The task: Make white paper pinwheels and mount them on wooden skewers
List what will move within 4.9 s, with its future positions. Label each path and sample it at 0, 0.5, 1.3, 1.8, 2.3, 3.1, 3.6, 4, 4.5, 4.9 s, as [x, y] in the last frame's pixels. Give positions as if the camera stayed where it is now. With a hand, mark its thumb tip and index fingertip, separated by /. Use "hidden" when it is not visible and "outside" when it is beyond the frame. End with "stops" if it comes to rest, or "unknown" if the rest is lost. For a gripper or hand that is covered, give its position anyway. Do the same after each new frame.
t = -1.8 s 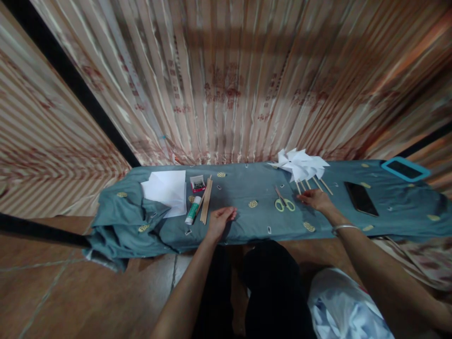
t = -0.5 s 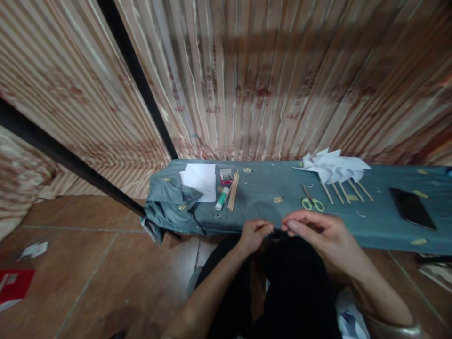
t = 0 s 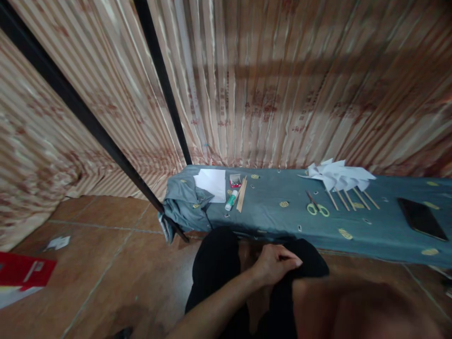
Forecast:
white square paper sheet: [213, 184] [213, 184] [212, 181] [212, 180] [212, 180] [271, 173] [269, 205] [271, 202] [267, 204] [266, 205]

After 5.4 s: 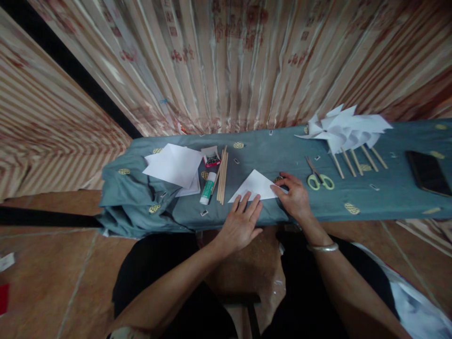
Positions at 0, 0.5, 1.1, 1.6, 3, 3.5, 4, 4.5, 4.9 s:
white square paper sheet: [254, 186] [254, 186] [256, 186] [255, 188] [263, 191] [270, 191] [289, 176] [262, 191] [264, 190]
left hand: [261, 231]/[263, 205] [261, 231]/[263, 206] [260, 230]/[262, 205] [258, 228]/[262, 205] [244, 228]/[248, 208] [251, 224]/[253, 205] [262, 213]/[254, 183] [262, 192]/[240, 169] [266, 196]/[246, 169]
right hand: [273, 185]/[273, 186] [272, 184]/[273, 185] [277, 195]/[286, 179] [289, 199]/[279, 185] [302, 194]/[300, 191] [294, 197]/[290, 193] [309, 199]/[306, 197] [283, 206]/[281, 201] [278, 202]/[277, 188]

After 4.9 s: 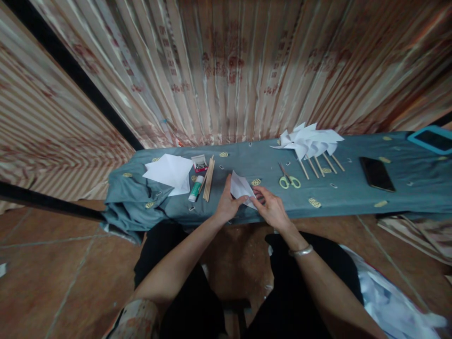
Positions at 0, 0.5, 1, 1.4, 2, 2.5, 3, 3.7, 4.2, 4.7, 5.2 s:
white square paper sheet: [242, 189] [250, 193] [249, 196] [246, 200] [246, 197] [243, 196] stops
left hand: [245, 195]/[228, 173] [238, 210]/[247, 205] [243, 211]/[247, 209] [235, 216]/[239, 214] [231, 199]/[234, 193] [248, 224]/[252, 206] [246, 223]/[250, 204] stops
right hand: [252, 197]/[252, 187] [265, 196]/[260, 190] [268, 205]/[254, 194] [264, 211]/[258, 210] [259, 198]/[260, 197] [258, 197]/[258, 194] [257, 196]/[258, 193] [257, 195]/[258, 194] [255, 195]/[258, 188] [265, 202]/[270, 188] [260, 209]/[252, 203]

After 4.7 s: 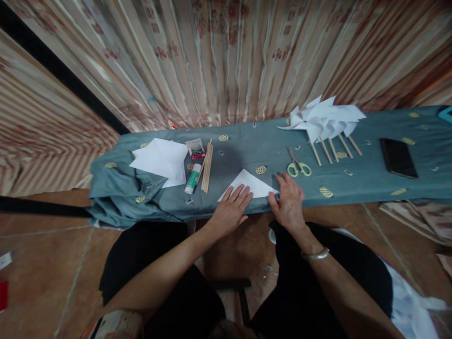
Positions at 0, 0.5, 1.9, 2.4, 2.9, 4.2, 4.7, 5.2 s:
white square paper sheet: [246, 185] [245, 184] [245, 185] [244, 184] [245, 188] [244, 180] [248, 184] [271, 189]
left hand: [246, 217]/[252, 195] [245, 215]/[252, 195] [235, 218]/[242, 201] [234, 217]/[242, 200] [219, 220]/[229, 203] [212, 186]/[207, 175] [244, 200]/[240, 201] [257, 190]/[253, 184]
right hand: [270, 192]/[275, 176] [265, 201]/[256, 194] [248, 198]/[240, 189] [242, 192]/[237, 182] [278, 204]/[268, 195] [272, 189]/[272, 185] [283, 184]/[278, 181] [282, 181]/[279, 172]

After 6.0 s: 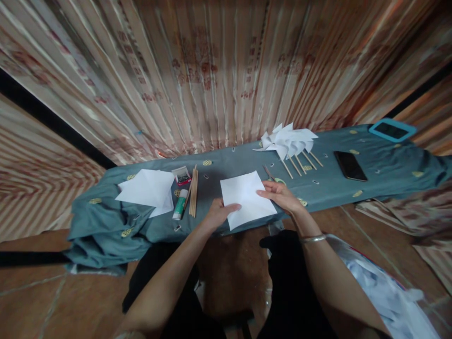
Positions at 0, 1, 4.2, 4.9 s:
white square paper sheet: [247, 200] [231, 183] [214, 167] [214, 169]
green-handled scissors: [272, 179] [271, 184] [230, 210] [231, 210]
left hand: [243, 207]/[240, 205] [230, 196]/[225, 191] [218, 181]/[208, 174] [217, 180]/[209, 173]
right hand: [257, 193]/[255, 188] [267, 188]/[271, 184] [224, 218]/[222, 214] [225, 217]/[222, 213]

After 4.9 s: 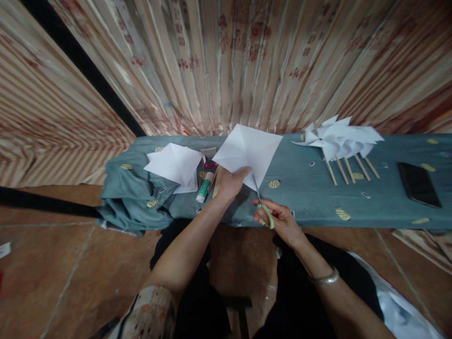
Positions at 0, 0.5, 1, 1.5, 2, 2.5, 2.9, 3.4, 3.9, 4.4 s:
white square paper sheet: [248, 154] [249, 154] [252, 157] [255, 160] [257, 162] [258, 164] stops
left hand: [250, 168]/[240, 158] [247, 171]/[241, 161] [251, 173]/[247, 163] [253, 175]/[249, 167] [255, 177]/[250, 170] [256, 180]/[252, 173] [257, 181]/[252, 174] stops
right hand: [256, 211]/[249, 205] [257, 211]/[250, 204] [258, 210]/[251, 203] [259, 210]/[251, 204] [259, 208]/[252, 204] [260, 207]/[256, 208] stops

